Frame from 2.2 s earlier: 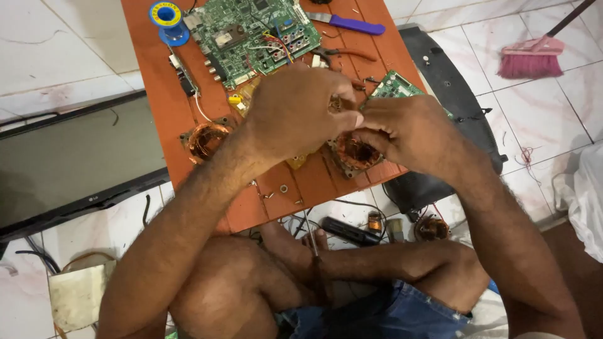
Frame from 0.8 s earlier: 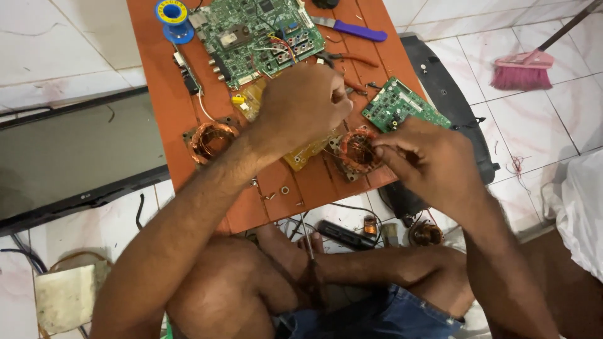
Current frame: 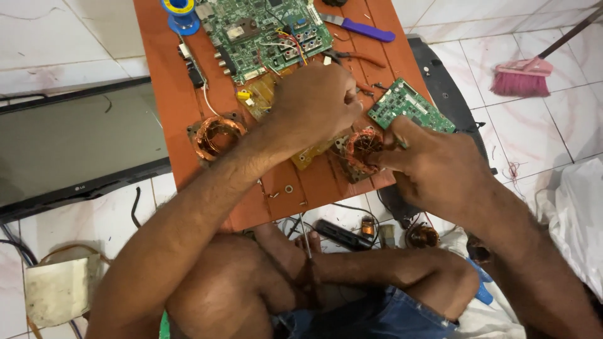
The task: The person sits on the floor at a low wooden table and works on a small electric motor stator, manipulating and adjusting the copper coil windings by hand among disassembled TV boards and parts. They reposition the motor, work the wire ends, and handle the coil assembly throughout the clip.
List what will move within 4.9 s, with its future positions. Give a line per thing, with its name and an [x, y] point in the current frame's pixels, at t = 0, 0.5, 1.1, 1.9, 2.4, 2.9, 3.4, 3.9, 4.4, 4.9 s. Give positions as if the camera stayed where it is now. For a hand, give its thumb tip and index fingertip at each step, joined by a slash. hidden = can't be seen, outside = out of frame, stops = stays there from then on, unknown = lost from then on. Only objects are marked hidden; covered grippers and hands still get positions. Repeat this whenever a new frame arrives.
left hand: [350, 107]/[336, 116] [349, 107]/[345, 112] [354, 111]/[346, 115] [368, 102]/[354, 109] [389, 115]/[362, 124] [385, 111]/[368, 123] [396, 115]/[374, 124] [381, 108]/[374, 107] [387, 105]/[373, 104] [381, 94]/[376, 102]
right hand: [403, 161]/[381, 162] [412, 155]/[373, 157] [396, 161]/[376, 157] [369, 145]/[365, 141] [385, 113]/[383, 105] [398, 105]/[398, 102] [400, 99]/[402, 93] [402, 104]/[409, 105] [383, 127]/[385, 127] [378, 130]/[381, 131]

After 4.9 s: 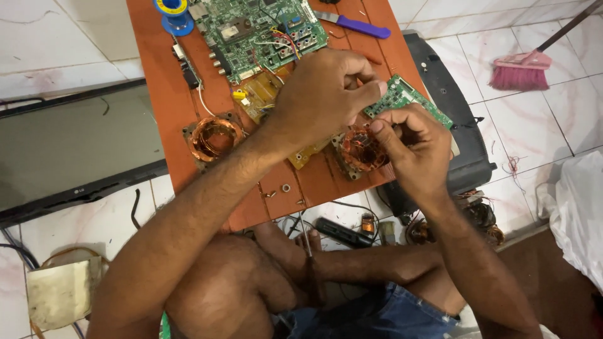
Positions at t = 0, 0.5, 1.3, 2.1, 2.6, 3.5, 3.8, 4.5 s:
left hand: [376, 89]/[371, 97] [379, 91]/[370, 107] [381, 94]/[374, 104] [384, 94]/[373, 105] [384, 93]/[374, 105] [377, 97]/[369, 101] [362, 98]/[376, 71] [374, 130]/[348, 141]
right hand: [374, 126]/[377, 126] [375, 128]/[379, 131] [380, 128]/[384, 131] [380, 128]/[384, 131] [377, 128]/[383, 133] [374, 129]/[387, 141] stops

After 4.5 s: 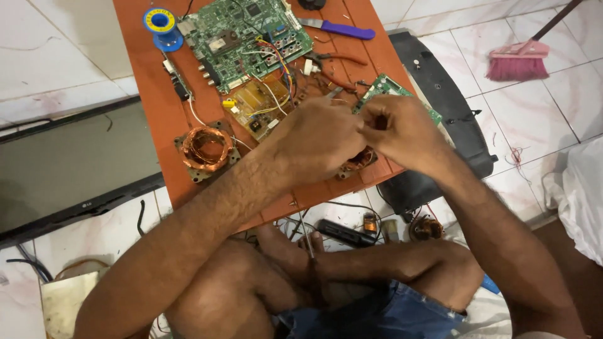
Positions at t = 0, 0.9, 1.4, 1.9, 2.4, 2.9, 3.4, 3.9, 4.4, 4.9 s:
motor stator with reddish copper windings: [354, 153] [355, 155] [361, 156] [367, 158] hidden hidden hidden [367, 160] [367, 160] [355, 152]
left hand: [359, 132]/[333, 144] [355, 145]/[333, 152] [352, 151]/[340, 161] [349, 155]/[337, 161] [368, 149]/[363, 169] [363, 159]/[357, 162] [372, 147]/[361, 163] [418, 115]/[422, 97] [448, 106]/[444, 101] [347, 143]/[350, 139]
right hand: [365, 126]/[373, 138] [352, 128]/[368, 136] [362, 138]/[384, 138] [371, 138]/[389, 139] [378, 136]/[350, 132] [364, 128]/[377, 140] [368, 126]/[363, 138] [411, 131]/[385, 123] [456, 165]/[441, 171] [521, 198]/[498, 209]

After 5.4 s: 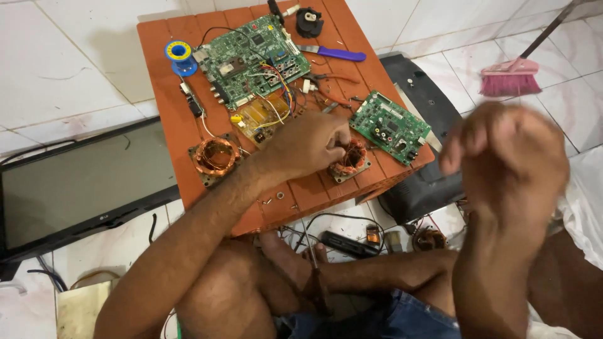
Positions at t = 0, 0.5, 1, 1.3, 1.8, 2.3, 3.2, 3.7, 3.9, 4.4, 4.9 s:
motor stator with reddish copper windings: [349, 159] [346, 161] [348, 158] [347, 160] [346, 162] [336, 167] stops
left hand: [337, 153]/[337, 147] [329, 153]/[335, 145] [339, 147]/[333, 147] [338, 153]/[332, 151] [338, 149]/[337, 153] [349, 124]/[354, 128] [342, 116]/[351, 121] [348, 120]/[359, 121] [348, 120]/[357, 121] [345, 121]/[357, 127] [342, 119]/[354, 127]
right hand: [506, 125]/[488, 144] [352, 14]/[342, 25] [326, 35]/[316, 53] [323, 26]/[313, 45] [341, 30]/[328, 42] [379, 31]/[365, 43] [417, 118]/[417, 104] [396, 127]/[398, 118] [379, 134]/[379, 130] [366, 143]/[367, 138] [363, 145]/[362, 139]

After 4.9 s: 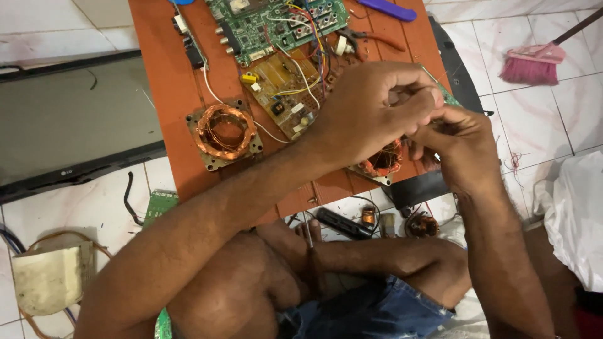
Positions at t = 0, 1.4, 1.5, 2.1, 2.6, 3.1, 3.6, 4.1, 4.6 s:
left hand: [433, 104]/[433, 115] [424, 99]/[425, 110] [424, 99]/[423, 113] [425, 96]/[422, 115] [425, 98]/[423, 110] [415, 95]/[412, 105] [421, 93]/[421, 97] [428, 100]/[423, 97] [424, 118]/[417, 119]
right hand: [411, 130]/[412, 122] [413, 123]/[411, 123] [412, 124]/[411, 124] [413, 121]/[413, 118] [412, 122]/[408, 117] [405, 124]/[402, 121] [407, 128]/[406, 126] [435, 101]/[439, 99] [445, 98]/[445, 104]

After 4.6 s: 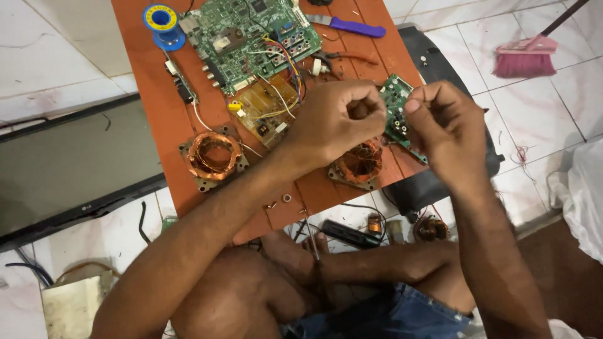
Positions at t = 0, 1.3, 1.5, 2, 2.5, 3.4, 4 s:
motor stator with reddish copper windings: [357, 163] [330, 88] [329, 85] [326, 83] [324, 82] [322, 82] [318, 81]
left hand: [385, 126]/[379, 128] [292, 97]/[367, 56] [286, 96]/[365, 49] [296, 76]/[332, 58] [317, 102]/[329, 76] [311, 100]/[316, 86] [310, 96]/[306, 80]
right hand: [408, 105]/[409, 111] [521, 78]/[523, 85] [544, 104]/[550, 103] [488, 199]/[480, 200] [468, 216]/[462, 211] [439, 228]/[439, 221] [438, 236]/[434, 234]

